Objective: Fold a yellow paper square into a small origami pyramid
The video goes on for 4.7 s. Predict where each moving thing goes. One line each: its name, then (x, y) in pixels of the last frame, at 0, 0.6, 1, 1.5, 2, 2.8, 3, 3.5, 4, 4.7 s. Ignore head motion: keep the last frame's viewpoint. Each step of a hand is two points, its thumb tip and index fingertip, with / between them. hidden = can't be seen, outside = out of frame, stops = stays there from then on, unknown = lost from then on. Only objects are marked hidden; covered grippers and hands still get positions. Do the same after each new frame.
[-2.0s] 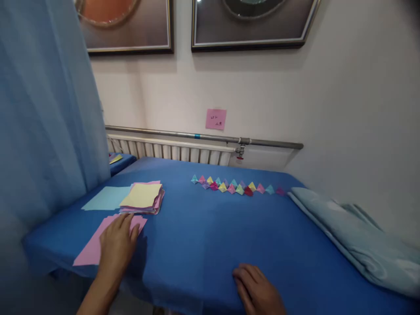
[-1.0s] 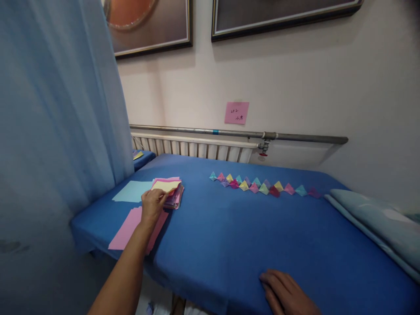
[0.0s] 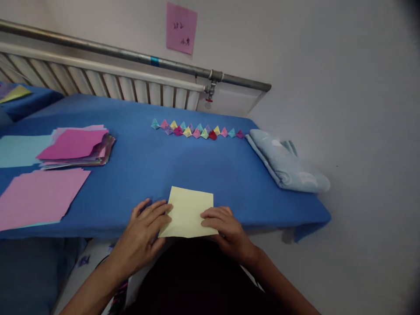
yellow paper square: (190, 213) (202, 200) (204, 202) (201, 192) stops
left hand: (160, 229)/(172, 220) (180, 206)/(177, 206) (177, 221)/(184, 218) (179, 208)/(179, 208) (182, 198)/(177, 205) (182, 199)/(175, 211) (182, 201)/(174, 211) (181, 202)/(173, 212) (181, 196)/(175, 209) (184, 201)/(193, 200)
right hand: (209, 227)/(202, 226) (218, 204)/(219, 186) (227, 214)/(221, 213) (220, 202)/(217, 190) (216, 194)/(212, 199) stops

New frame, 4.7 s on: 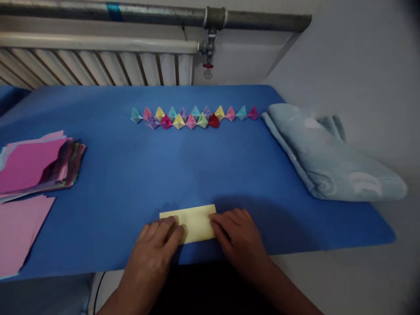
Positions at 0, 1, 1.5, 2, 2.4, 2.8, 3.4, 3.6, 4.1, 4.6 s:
yellow paper square: (191, 224) (188, 225) (200, 220) (175, 247) (157, 245) (157, 241) (160, 238) (160, 237) (160, 233) (160, 233)
left hand: (168, 236)/(182, 227) (172, 250)/(190, 233) (145, 272)/(164, 246) (171, 276)/(183, 260) (157, 279)/(170, 267) (163, 274)/(170, 264) (167, 260)/(170, 255) (167, 258)/(169, 255) (165, 248)/(165, 250) (167, 244)/(162, 247)
right hand: (214, 219)/(209, 219) (197, 266)/(196, 237) (214, 259)/(207, 236) (206, 264)/(192, 253) (181, 269)/(174, 260) (194, 254)/(188, 250) (200, 245)/(195, 245) (200, 244)/(196, 247) (197, 240)/(197, 244) (196, 239)/(197, 243)

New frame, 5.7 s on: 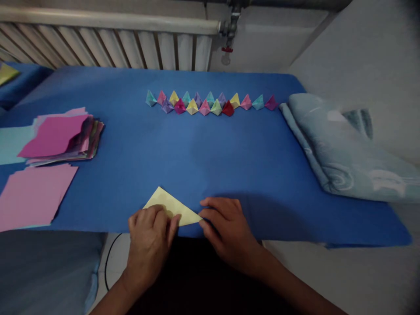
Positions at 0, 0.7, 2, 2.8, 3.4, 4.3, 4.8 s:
yellow paper square: (171, 207) (167, 209) (165, 220) (181, 237) (182, 245) (189, 221) (194, 214)
left hand: (177, 216)/(169, 220) (170, 218)/(161, 223) (174, 241)/(180, 235) (158, 227)/(166, 220) (176, 235)/(185, 227) (183, 240)/(193, 223) (185, 230)/(191, 225)
right hand: (202, 221)/(197, 219) (201, 239)/(191, 221) (197, 241)/(189, 236) (182, 198)/(176, 196) (173, 220)/(166, 208) (204, 239)/(196, 219) (209, 235)/(205, 224)

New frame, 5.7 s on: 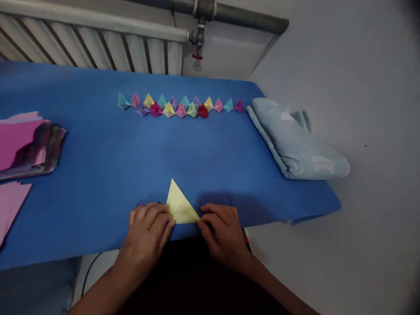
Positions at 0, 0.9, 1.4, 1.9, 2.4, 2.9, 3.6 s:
left hand: (171, 220)/(172, 219) (174, 215)/(170, 215) (174, 212)/(170, 215) (175, 211)/(169, 215) (173, 211)/(165, 214) (173, 229)/(191, 220) (160, 240)/(176, 220)
right hand: (203, 221)/(201, 223) (204, 220)/(203, 223) (204, 219)/(204, 223) (204, 220)/(204, 224) (204, 220)/(205, 222) (203, 223)/(198, 217) (190, 247)/(185, 226)

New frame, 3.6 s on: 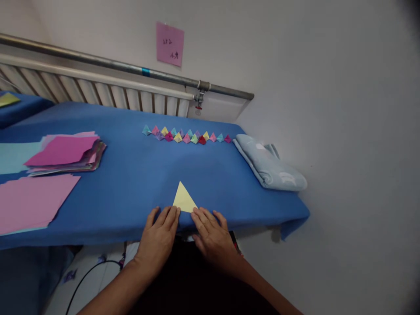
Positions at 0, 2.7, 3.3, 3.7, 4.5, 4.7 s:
yellow paper square: (184, 199) (200, 221) (193, 218) (184, 219) (178, 229) (179, 229)
right hand: (193, 232)/(189, 214) (199, 211)/(196, 190) (193, 203)/(194, 180) (201, 196)/(195, 188) (182, 222)/(182, 206) (182, 224)/(182, 207)

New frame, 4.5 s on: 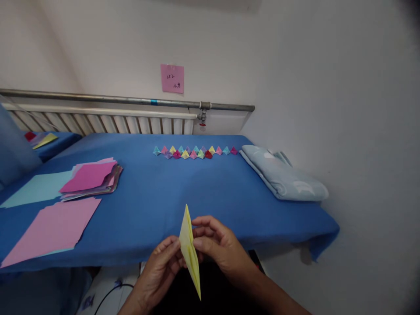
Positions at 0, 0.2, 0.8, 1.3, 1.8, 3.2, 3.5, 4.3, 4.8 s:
yellow paper square: (189, 249) (190, 250) (194, 242) (200, 241) (196, 236) (190, 234) (190, 233) (190, 235) (187, 239)
left hand: (180, 240)/(182, 243) (181, 240)/(183, 243) (179, 236)/(181, 246) (188, 236)/(186, 248) (188, 231)/(187, 224) (183, 239)/(186, 217) (183, 233)/(184, 216) (184, 230)/(184, 219) (181, 232)/(186, 222)
right hand: (191, 242)/(191, 225) (192, 244)/(192, 226) (200, 236)/(202, 236) (192, 243)/(189, 239) (201, 232)/(195, 238) (201, 232)/(191, 226) (198, 228)/(187, 223) (197, 228)/(188, 228) (197, 229)/(183, 224)

